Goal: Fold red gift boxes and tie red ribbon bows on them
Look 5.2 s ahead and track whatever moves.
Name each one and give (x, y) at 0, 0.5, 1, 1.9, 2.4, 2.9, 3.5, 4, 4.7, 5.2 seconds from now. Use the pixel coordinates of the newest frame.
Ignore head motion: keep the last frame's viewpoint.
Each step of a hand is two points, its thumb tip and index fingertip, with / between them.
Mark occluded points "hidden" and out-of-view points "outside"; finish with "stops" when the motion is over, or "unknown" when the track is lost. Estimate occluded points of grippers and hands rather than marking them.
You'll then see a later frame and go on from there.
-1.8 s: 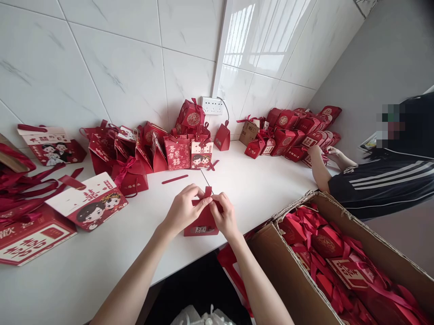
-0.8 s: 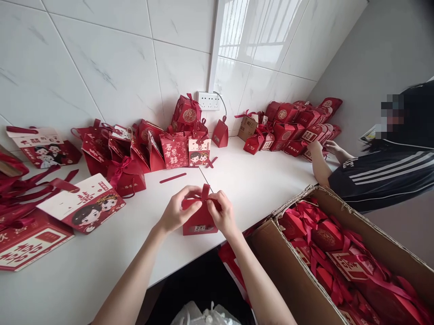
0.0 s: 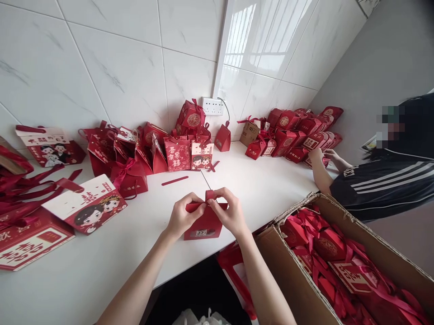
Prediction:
red gift box with clear window and loop handle: (204, 221) (203, 222) (207, 221) (216, 220) (219, 221) (229, 215) (222, 219) stops
left hand: (205, 203)/(202, 208) (204, 204)/(202, 209) (208, 203)/(205, 209) (220, 193)/(218, 198) (227, 197)/(225, 199) (219, 227)/(221, 225) (222, 201)/(224, 203) stops
right hand: (211, 200)/(210, 199) (211, 199)/(211, 200) (216, 203)/(213, 205) (223, 203)/(220, 204) (225, 203)/(221, 205) (225, 203)/(222, 205) (231, 203)/(226, 202) (231, 194)/(228, 194) (234, 204)/(231, 206) (235, 204)/(232, 206)

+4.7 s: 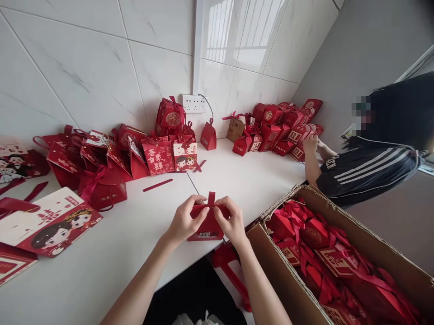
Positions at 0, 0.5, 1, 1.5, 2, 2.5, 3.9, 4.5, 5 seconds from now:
red gift box with clear window and loop handle: (207, 223) (207, 224) (206, 224) (207, 224) (207, 223) (212, 222) (233, 233) (233, 229) (235, 230)
left hand: (206, 206)/(206, 204) (206, 206)/(206, 207) (204, 205)/(207, 209) (206, 207)/(209, 206) (207, 206)/(206, 207) (200, 224)/(193, 197) (206, 241)/(207, 211) (218, 257)/(203, 222) (220, 257)/(206, 227)
right hand: (216, 207)/(213, 209) (217, 207)/(214, 209) (214, 206)/(212, 209) (215, 207)/(212, 210) (217, 206)/(214, 209) (226, 211)/(225, 208) (270, 216)/(272, 229) (266, 199)/(271, 220) (268, 196)/(264, 207)

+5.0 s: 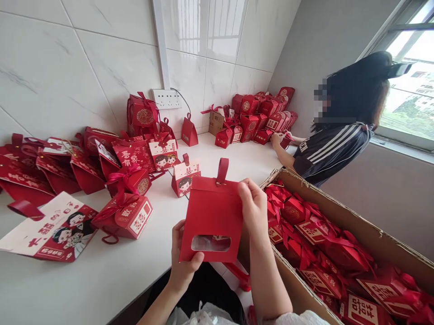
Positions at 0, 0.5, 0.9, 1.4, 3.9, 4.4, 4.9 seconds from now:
red gift box with clear window and loop handle: (213, 219) (217, 213) (249, 218) (389, 258) hidden hidden hidden
cream and red gift box with cartoon bride and groom: (53, 229) (53, 229) (53, 229) (53, 229) (53, 229) (31, 242) outside
right hand: (238, 182)/(238, 193) (241, 248)/(241, 211) (268, 257)/(274, 222) (390, 300)/(403, 272) unknown

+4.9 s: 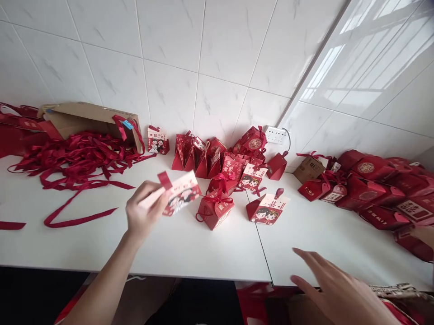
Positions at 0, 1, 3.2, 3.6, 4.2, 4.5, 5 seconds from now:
cream and red gift box with cartoon bride and groom: (176, 193) (153, 186) (182, 181) stops
red gift box with ribbon bow and double-happiness panel: (215, 209) (219, 216) hidden (215, 247) stops
left hand: (170, 194)/(168, 195) (144, 181)/(141, 181) unknown
right hand: (288, 268)/(286, 248) (217, 226)/(232, 200) unknown

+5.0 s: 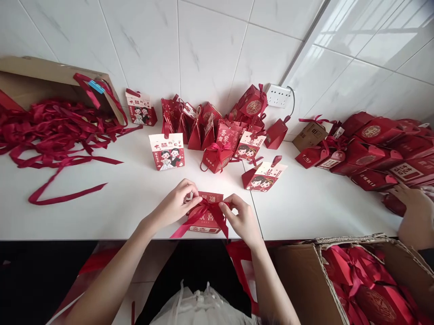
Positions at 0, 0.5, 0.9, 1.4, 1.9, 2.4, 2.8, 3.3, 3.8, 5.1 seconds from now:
red gift box with ribbon bow and double-happiness panel: (206, 213) (207, 209) (205, 209) (209, 209) (209, 210) (209, 210) (210, 210) (209, 210) (207, 210) (233, 213)
left hand: (200, 196)/(197, 200) (198, 197)/(190, 204) (193, 199)/(187, 208) (198, 200)/(192, 198) (197, 198)/(189, 211) (202, 200)/(203, 198) (211, 202)/(210, 205) (203, 197)/(202, 190) (199, 196)/(194, 199) outside
right hand: (221, 202)/(224, 210) (222, 198)/(226, 209) (223, 197)/(226, 209) (227, 198)/(228, 202) (225, 196)/(228, 211) (232, 208)/(233, 215) (225, 219)/(225, 238) (227, 226)/(229, 240) (211, 233)/(222, 189) (230, 230)/(260, 195)

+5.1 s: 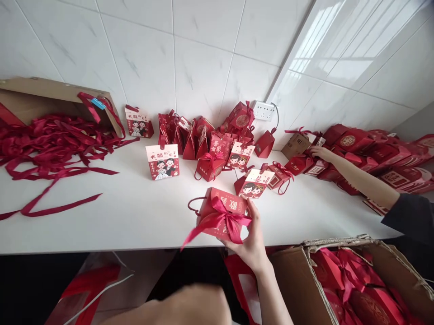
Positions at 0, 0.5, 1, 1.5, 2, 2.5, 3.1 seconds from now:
red gift box with ribbon bow and double-happiness panel: (224, 217) (225, 220) (218, 216) (225, 227) (233, 232) (264, 223) outside
right hand: (221, 234)/(248, 199) (224, 235)/(244, 205) (218, 234)/(246, 196) (221, 247)/(257, 203) (229, 249)/(268, 210) (290, 229)/(265, 215) outside

